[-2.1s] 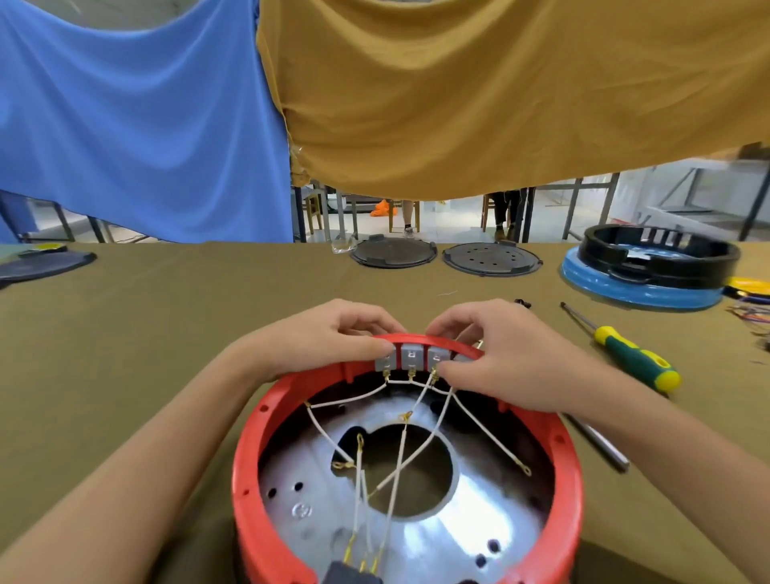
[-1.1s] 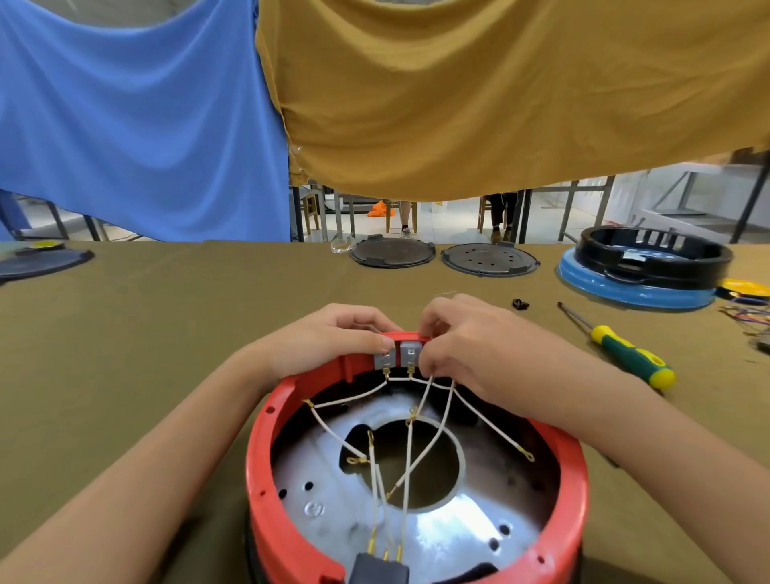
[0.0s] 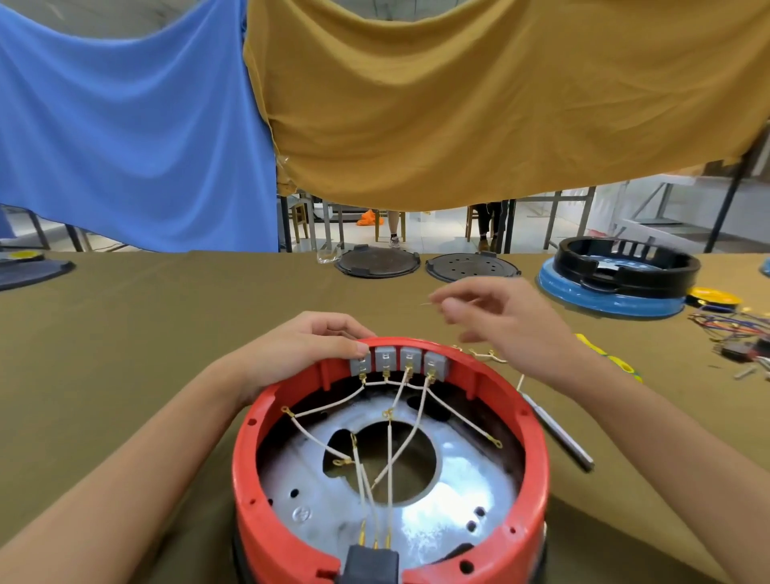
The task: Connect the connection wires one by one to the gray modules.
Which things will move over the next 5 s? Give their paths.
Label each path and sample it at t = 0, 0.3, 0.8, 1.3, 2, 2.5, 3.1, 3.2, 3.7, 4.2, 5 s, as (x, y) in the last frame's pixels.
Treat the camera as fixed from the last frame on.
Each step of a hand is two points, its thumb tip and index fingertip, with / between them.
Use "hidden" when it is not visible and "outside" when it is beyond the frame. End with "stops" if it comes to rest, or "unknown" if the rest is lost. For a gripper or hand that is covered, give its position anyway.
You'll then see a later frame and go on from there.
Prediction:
red round housing with gray modules: (390, 470) (387, 460) (385, 457) (412, 457) stops
white wire with brass terminals: hidden (482, 355) (479, 337) (481, 282) (393, 319) (404, 318) (393, 324) (385, 341) (398, 318) (393, 330) (397, 378)
left hand: (368, 350)/(379, 348) (363, 347)/(374, 344) (368, 347)/(376, 343) (376, 343)/(381, 342) (378, 306)/(382, 313) (377, 315)/(385, 302) (377, 315)/(372, 306) (379, 316)/(372, 310) (364, 301)/(376, 300) (381, 334)/(387, 327) (381, 380)/(384, 378)
right hand: (446, 301)/(427, 295) (512, 335)/(503, 334) (479, 334)/(482, 343) (479, 294)/(462, 274) (383, 315)/(383, 326) (396, 310)/(387, 321) (393, 325)/(386, 311) (384, 338)/(380, 333) (397, 324)/(395, 331) (400, 334)/(389, 324) (396, 376)/(391, 363)

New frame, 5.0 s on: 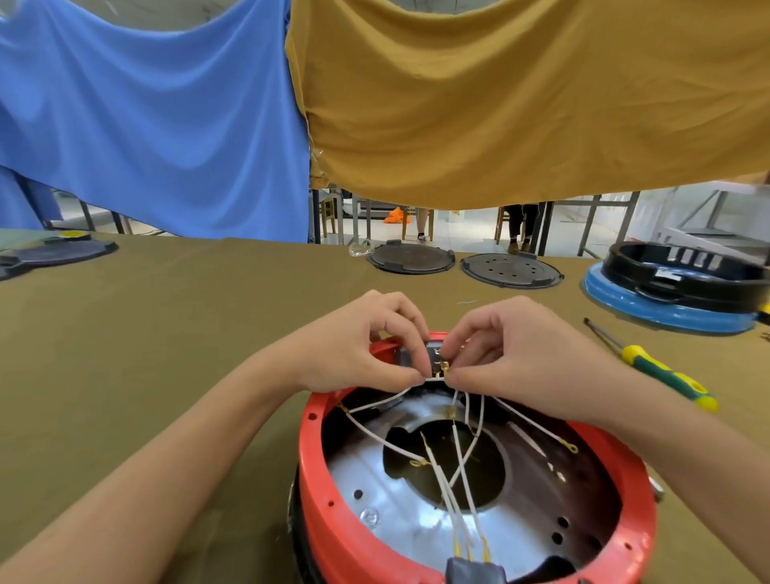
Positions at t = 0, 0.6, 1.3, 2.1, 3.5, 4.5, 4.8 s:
left hand: (424, 379)/(428, 378) (424, 380)/(429, 379) (425, 378)/(428, 376) (420, 373)/(428, 372) (411, 354)/(425, 326) (400, 342)/(418, 333) (399, 344)/(417, 333)
right hand: (441, 377)/(436, 362) (445, 377)/(438, 360) (442, 368)/(444, 353) (434, 365)/(430, 326) (434, 375)/(427, 350) (408, 382)/(421, 385) (411, 385)/(415, 384)

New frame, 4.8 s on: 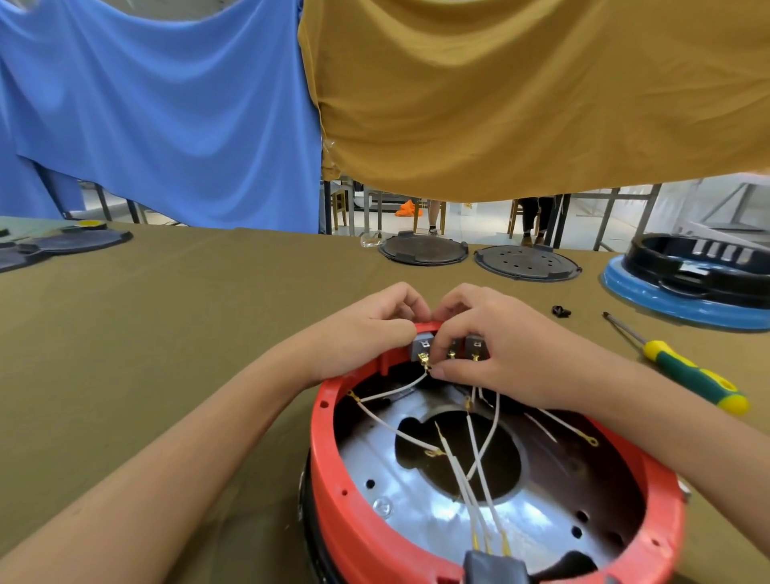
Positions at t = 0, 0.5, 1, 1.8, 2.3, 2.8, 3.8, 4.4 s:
left hand: (412, 334)/(431, 324) (413, 334)/(432, 324) (416, 335)/(431, 325) (417, 334)/(432, 323) (423, 346)/(435, 324) (427, 362)/(435, 320) (434, 364)/(431, 326) (425, 358)/(432, 326)
right hand: (424, 377)/(429, 375) (424, 366)/(435, 376) (427, 380)/(410, 365) (426, 373)/(416, 370) (424, 373)/(431, 369) (425, 369)/(430, 371) (431, 368)/(437, 329) (444, 361)/(428, 321)

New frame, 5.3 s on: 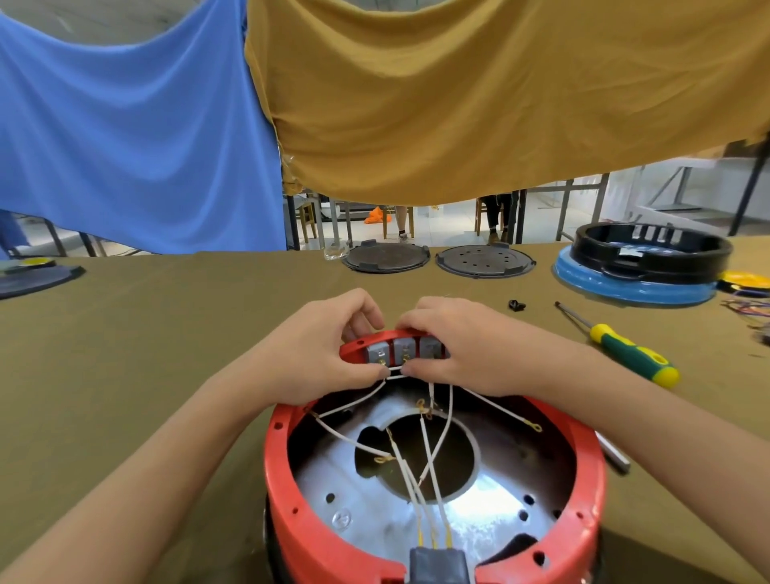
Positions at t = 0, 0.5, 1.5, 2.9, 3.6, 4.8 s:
white wire with brass terminals: hidden (541, 357) (438, 298) (430, 295) (425, 294) (421, 311)
left hand: (392, 369)/(386, 328) (390, 356)/(394, 333) (390, 322)/(393, 307) (385, 301)/(386, 296) (374, 300)/(379, 301) (379, 319)/(379, 320)
right hand: (394, 364)/(394, 339) (520, 279)/(514, 284) (428, 294)/(431, 297) (437, 297)/(435, 275) (437, 295)/(429, 296) (423, 312)/(417, 310)

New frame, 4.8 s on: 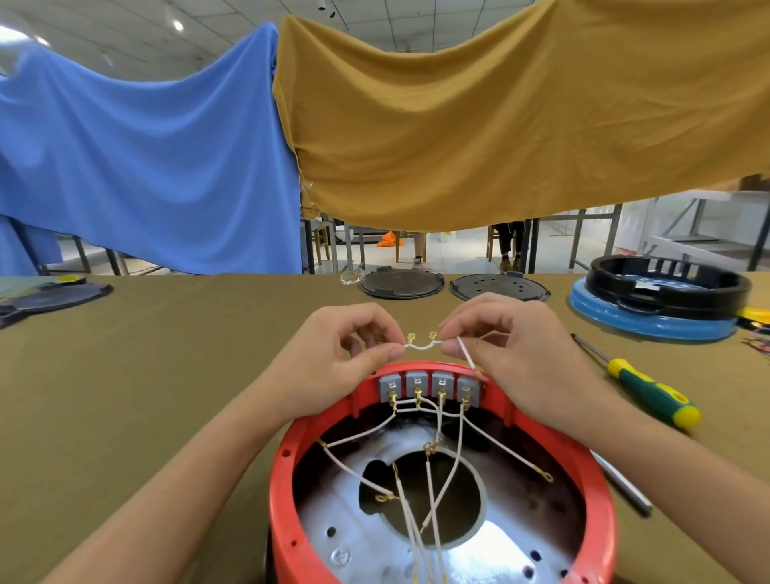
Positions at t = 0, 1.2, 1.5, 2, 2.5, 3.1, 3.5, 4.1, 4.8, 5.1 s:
white wire with brass terminals: (443, 343) (442, 395) (439, 386) (439, 391) (438, 395) (454, 409) (459, 412) stops
left hand: (400, 348)/(400, 350) (442, 383)/(441, 383) (442, 373)/(441, 379) (445, 382)/(433, 386) (456, 396)/(446, 397) (462, 401)/(452, 409) (467, 394)/(448, 400) (475, 396)/(451, 407) stops
right hand: (443, 343)/(437, 341) (454, 386)/(450, 377) (462, 380)/(456, 362) (464, 390)/(462, 379) (476, 365)/(455, 352) (472, 371)/(457, 359) (472, 372)/(456, 359) stops

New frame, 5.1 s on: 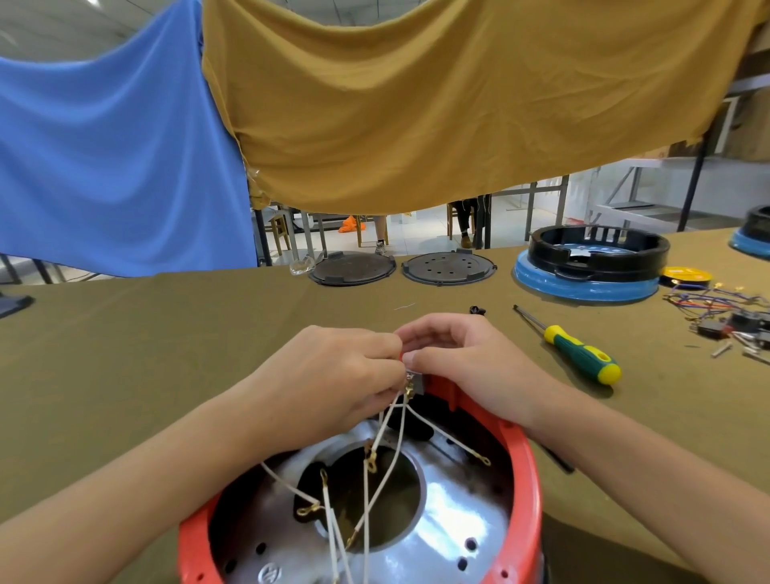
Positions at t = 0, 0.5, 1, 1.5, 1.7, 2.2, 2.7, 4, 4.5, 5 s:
red round housing with gray modules: (361, 497) (359, 496) (361, 496) (367, 495) (372, 499) (378, 495) stops
left hand: (400, 379)/(381, 395) (398, 393)/(400, 398) (406, 384)/(405, 388) (388, 393)/(386, 357) (374, 400)/(370, 361) (367, 403)/(376, 398) (368, 406)/(382, 402) (367, 397)/(374, 398) (361, 397)/(346, 382) (362, 400)/(351, 408)
right hand: (408, 359)/(393, 344) (415, 334)/(392, 342) (408, 335)/(389, 340) (407, 365)/(400, 341) (403, 369)/(398, 344) (370, 395)/(383, 402) (375, 402)/(389, 405) (369, 389)/(367, 363) (366, 394)/(361, 373) (357, 400)/(360, 403)

